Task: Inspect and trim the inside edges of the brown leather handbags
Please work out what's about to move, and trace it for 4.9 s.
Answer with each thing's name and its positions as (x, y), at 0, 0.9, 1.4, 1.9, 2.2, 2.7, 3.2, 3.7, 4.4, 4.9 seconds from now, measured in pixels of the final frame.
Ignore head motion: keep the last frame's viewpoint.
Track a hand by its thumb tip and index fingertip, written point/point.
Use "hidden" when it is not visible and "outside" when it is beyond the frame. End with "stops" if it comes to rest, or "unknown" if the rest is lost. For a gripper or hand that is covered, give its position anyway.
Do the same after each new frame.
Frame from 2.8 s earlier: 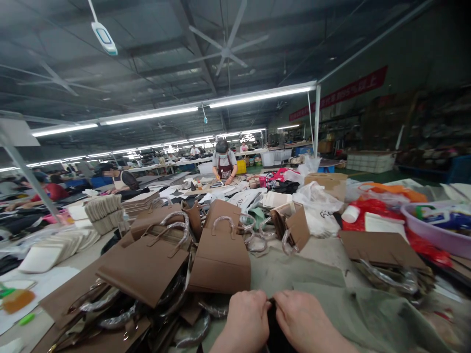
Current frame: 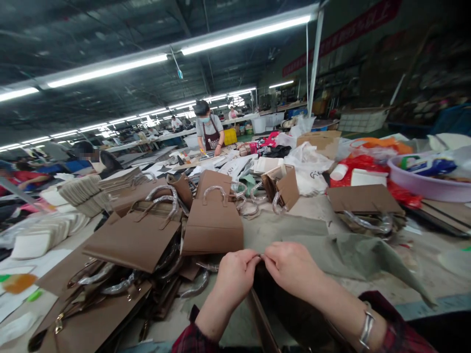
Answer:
brown leather handbag: (283, 314) (228, 316) (221, 296) (229, 311) (247, 297) (252, 303) (250, 314) (249, 313) (248, 322) (249, 322)
left hand: (257, 257)/(261, 266) (196, 272)/(201, 266) (175, 285)/(182, 280) (199, 297)/(196, 274) (226, 317)/(226, 284) (231, 301)/(227, 275) (229, 300)/(220, 285) (225, 307)/(227, 298) (226, 307)/(228, 293) (227, 307)/(231, 298)
right hand: (267, 254)/(271, 265) (300, 295)/(286, 284) unknown

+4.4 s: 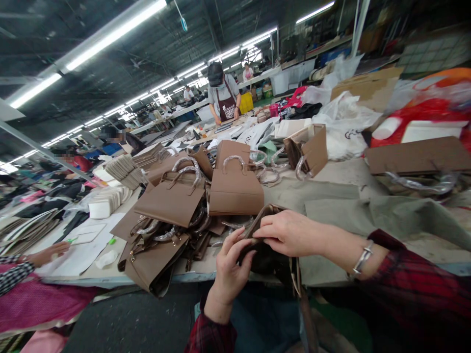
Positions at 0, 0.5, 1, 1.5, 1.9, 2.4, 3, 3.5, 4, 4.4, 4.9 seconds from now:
brown leather handbag: (271, 262) (272, 263) (271, 262) (271, 259) (268, 257) (270, 256) (272, 254) (271, 252) (277, 248) stops
left hand: (250, 251)/(252, 241) (252, 251)/(255, 245) (252, 250)/(255, 246) (252, 249)/(256, 246) (251, 246)/(234, 223) (250, 249)/(251, 242) (251, 245)/(251, 243) (253, 238)/(254, 233) (254, 240)/(256, 236) (254, 238)/(254, 234) (261, 232)/(261, 230)
right hand: (268, 240)/(259, 242) (264, 244)/(261, 243) (265, 242)/(262, 243) (260, 240)/(267, 241) (257, 232)/(262, 236) (263, 235)/(266, 237) (260, 229)/(267, 233) (259, 228)/(267, 230) (271, 217)/(274, 220) (269, 217)/(273, 218) (270, 217)/(271, 216)

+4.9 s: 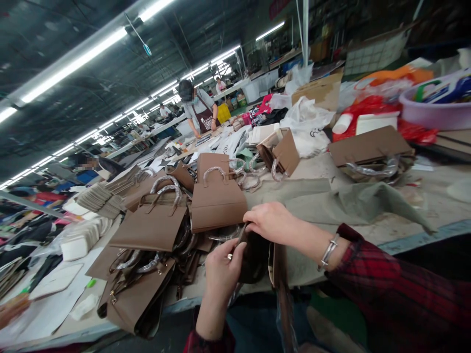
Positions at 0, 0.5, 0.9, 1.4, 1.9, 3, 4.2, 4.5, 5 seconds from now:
brown leather handbag: (261, 258) (267, 253) (266, 254) (269, 252) (270, 248) (276, 248) (274, 245) (283, 249) (275, 251)
left hand: (242, 244)/(243, 241) (245, 237)/(245, 251) (245, 237)/(245, 251) (256, 238)/(261, 225) (255, 222)/(256, 222) (261, 214)/(261, 221) (263, 206)/(259, 213) (255, 210)/(253, 217) (240, 241)/(239, 231)
right hand: (249, 226)/(251, 225) (258, 217)/(252, 211) (254, 217)/(256, 215) (258, 212)/(260, 212) (267, 210)/(266, 210) (274, 207)/(269, 206) (285, 304)/(288, 247) (323, 265)/(313, 219) (304, 225)/(289, 208)

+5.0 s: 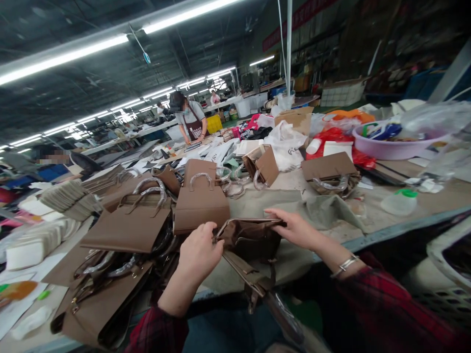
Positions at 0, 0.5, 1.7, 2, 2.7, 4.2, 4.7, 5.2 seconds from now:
left hand: (219, 240)/(218, 232) (253, 229)/(253, 225) (248, 228)/(247, 233) (243, 235)/(246, 241) (243, 229)/(247, 227) (233, 222)/(230, 230) (233, 220)/(231, 225) (235, 221)/(233, 228)
right hand: (274, 227)/(263, 213) (268, 228)/(262, 216) (260, 229)/(253, 218) (266, 225)/(254, 218) (261, 222)/(256, 214) (259, 221)/(255, 221) (249, 223)/(254, 225) (243, 224)/(254, 227)

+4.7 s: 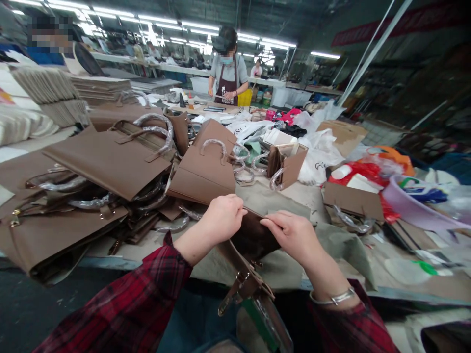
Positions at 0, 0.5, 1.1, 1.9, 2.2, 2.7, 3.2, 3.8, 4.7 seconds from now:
brown leather handbag: (249, 245) (251, 251) (260, 263) (261, 257) (252, 257) (254, 259) (259, 258) (260, 260) (266, 256)
left hand: (245, 210)/(241, 215) (249, 213)/(244, 219) (246, 220)/(261, 218) (252, 216)/(256, 213) (238, 218)/(245, 214) (243, 218)/(248, 216) (247, 218)/(247, 221) (251, 215)/(251, 218) (249, 212)/(250, 217)
right hand: (265, 223)/(265, 226) (257, 221)/(266, 229) (274, 233)/(281, 243) (262, 221)/(269, 230) (265, 219)/(271, 228) (265, 216)/(270, 224) (264, 214)/(267, 221) (263, 216)/(267, 220) (259, 219)/(259, 214)

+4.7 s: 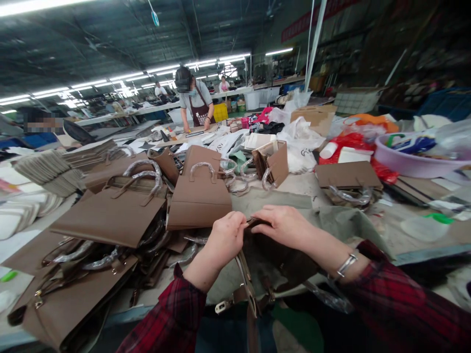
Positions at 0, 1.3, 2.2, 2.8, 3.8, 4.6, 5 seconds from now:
right hand: (254, 227)/(254, 221) (252, 223)/(247, 223) (254, 225)/(252, 228) (254, 222)/(257, 227) (252, 218)/(251, 225) (251, 216)/(252, 223) (260, 219)/(253, 206)

